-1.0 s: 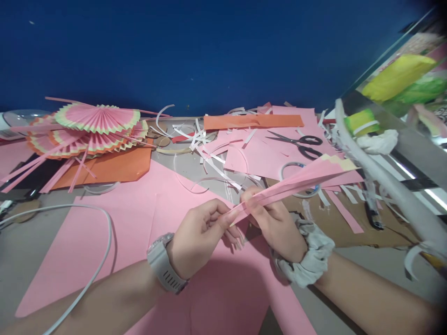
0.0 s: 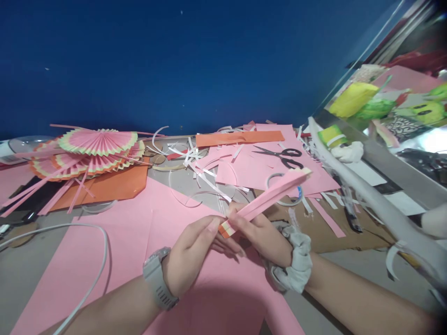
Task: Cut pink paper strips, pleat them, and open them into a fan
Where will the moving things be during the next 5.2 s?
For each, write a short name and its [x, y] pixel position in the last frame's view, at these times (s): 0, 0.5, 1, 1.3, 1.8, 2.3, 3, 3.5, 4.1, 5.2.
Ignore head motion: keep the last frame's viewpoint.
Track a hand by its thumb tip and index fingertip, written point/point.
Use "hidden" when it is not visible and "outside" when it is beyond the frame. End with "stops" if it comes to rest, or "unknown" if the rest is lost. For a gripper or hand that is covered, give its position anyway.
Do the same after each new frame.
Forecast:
pleated pink paper with yellow and orange edges: [262, 203] [253, 206] [239, 211] [237, 208] [241, 199] [249, 201] [241, 193] [233, 202] [230, 205] [234, 209]
left hand: [222, 220]/[234, 230] [222, 221]/[216, 239] [212, 218]/[206, 238] [208, 214]/[204, 236] [211, 211]/[210, 228] [210, 209]/[222, 229] [217, 210]/[220, 213] [230, 226]/[231, 226] [226, 226]/[229, 229] [227, 222]/[228, 235]

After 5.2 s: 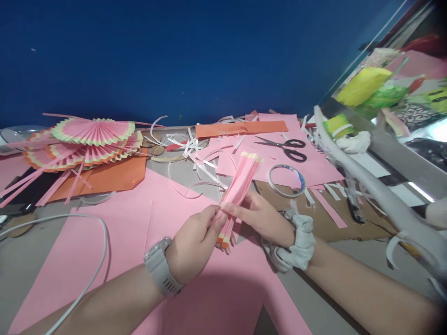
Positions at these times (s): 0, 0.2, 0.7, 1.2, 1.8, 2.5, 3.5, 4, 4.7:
pleated pink paper with yellow and orange edges: [235, 199] [234, 198] [235, 198] [238, 198] [238, 201] [235, 213] [220, 236] [218, 249] [217, 247]
left hand: [227, 212]/[228, 225] [226, 210]/[230, 223] [226, 210]/[226, 223] [223, 209]/[226, 220] [226, 210]/[230, 219] [227, 214]/[230, 224] [230, 218]/[224, 231] [228, 221]/[221, 224] [233, 213]/[237, 233]
right hand: [225, 204]/[221, 213] [226, 203]/[224, 214] [224, 201]/[219, 215] [225, 201]/[228, 214] [228, 197]/[228, 208] [225, 201]/[227, 205] [227, 198]/[222, 198] [219, 213]/[217, 215] [225, 203]/[222, 208]

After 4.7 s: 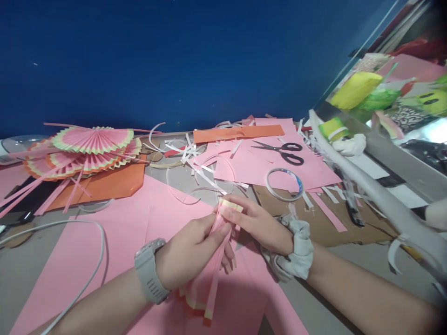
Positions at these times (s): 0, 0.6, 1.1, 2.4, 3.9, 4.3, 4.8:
pleated pink paper with yellow and orange edges: [214, 256] [210, 259] [221, 257] [223, 243] [220, 262] [220, 261] [213, 262]
left hand: [230, 220]/[235, 241] [223, 214]/[229, 236] [231, 229]/[234, 251] [218, 248]/[217, 230] [229, 229]/[236, 244] unknown
right hand: [222, 210]/[219, 215] [223, 208]/[227, 212] [226, 219]/[231, 223] [230, 196]/[229, 210] [224, 215]/[228, 223] [223, 213]/[234, 226] [226, 206]/[235, 223]

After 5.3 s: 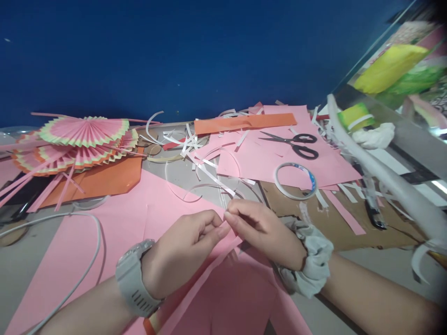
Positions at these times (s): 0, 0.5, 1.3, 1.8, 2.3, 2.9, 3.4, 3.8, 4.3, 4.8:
pleated pink paper with yellow and orange edges: [199, 274] [197, 263] [210, 238] [210, 228] [209, 227] [200, 254] [205, 245] [199, 259] [197, 263] [203, 229]
left hand: [229, 224]/[215, 243] [224, 222]/[216, 247] [218, 221]/[209, 240] [220, 221]/[217, 236] [216, 220]/[211, 236] [224, 225]/[217, 242] [218, 223]/[204, 241] [218, 227]/[204, 244] [220, 224]/[208, 238] [211, 215]/[205, 229]
right hand: [226, 214]/[241, 229] [234, 213]/[235, 227] [250, 201]/[246, 217] [255, 197]/[252, 214] [237, 202]/[235, 202] [228, 214]/[231, 225] [223, 216]/[227, 223] [221, 220]/[226, 232] [222, 216]/[226, 226] [234, 199]/[237, 207]

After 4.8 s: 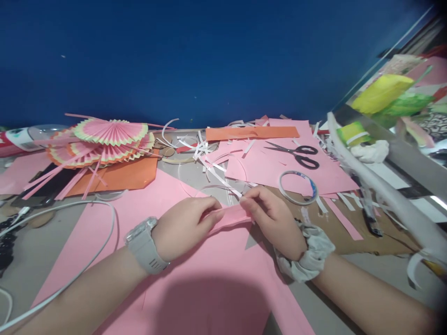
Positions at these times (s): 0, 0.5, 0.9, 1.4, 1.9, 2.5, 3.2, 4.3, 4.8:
pleated pink paper with yellow and orange edges: [214, 223] [216, 220] [221, 209] [222, 207] [219, 216] [221, 211] [231, 200] [238, 197] [239, 196]
left hand: [222, 211]/[216, 224] [221, 208]/[211, 226] [218, 203]/[212, 215] [213, 199]/[202, 214] [219, 209]/[212, 218] [213, 203]/[201, 214] [208, 200]/[208, 203] [205, 197]/[209, 199] [204, 195]/[207, 201]
right hand: [243, 198]/[245, 206] [246, 194]/[247, 204] [253, 186]/[254, 196] [255, 189]/[254, 195] [250, 198]/[249, 205] [253, 193]/[251, 199] [265, 186]/[263, 189] [277, 185]/[276, 184] [275, 185]/[274, 183]

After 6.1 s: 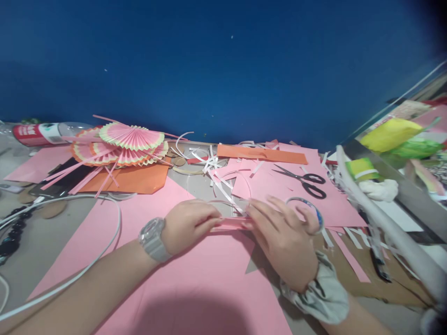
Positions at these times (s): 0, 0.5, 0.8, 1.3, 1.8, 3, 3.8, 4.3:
pleated pink paper with yellow and orange edges: [244, 224] [243, 241] [246, 238] [240, 230] [237, 217] [239, 231] [236, 229] [239, 232]
left hand: [222, 219]/[220, 224] [230, 240]/[222, 242] [225, 227]/[229, 232] [219, 212]/[217, 221] [210, 201]/[210, 206] [233, 227]/[235, 237] [236, 233]/[236, 234] [233, 225]/[238, 236]
right hand: [252, 221]/[247, 209] [246, 235]/[241, 237] [244, 230]/[247, 237] [252, 223]/[259, 229] [264, 213]/[271, 225] [240, 234]/[237, 241] [240, 232]/[234, 232] [238, 234]/[231, 229]

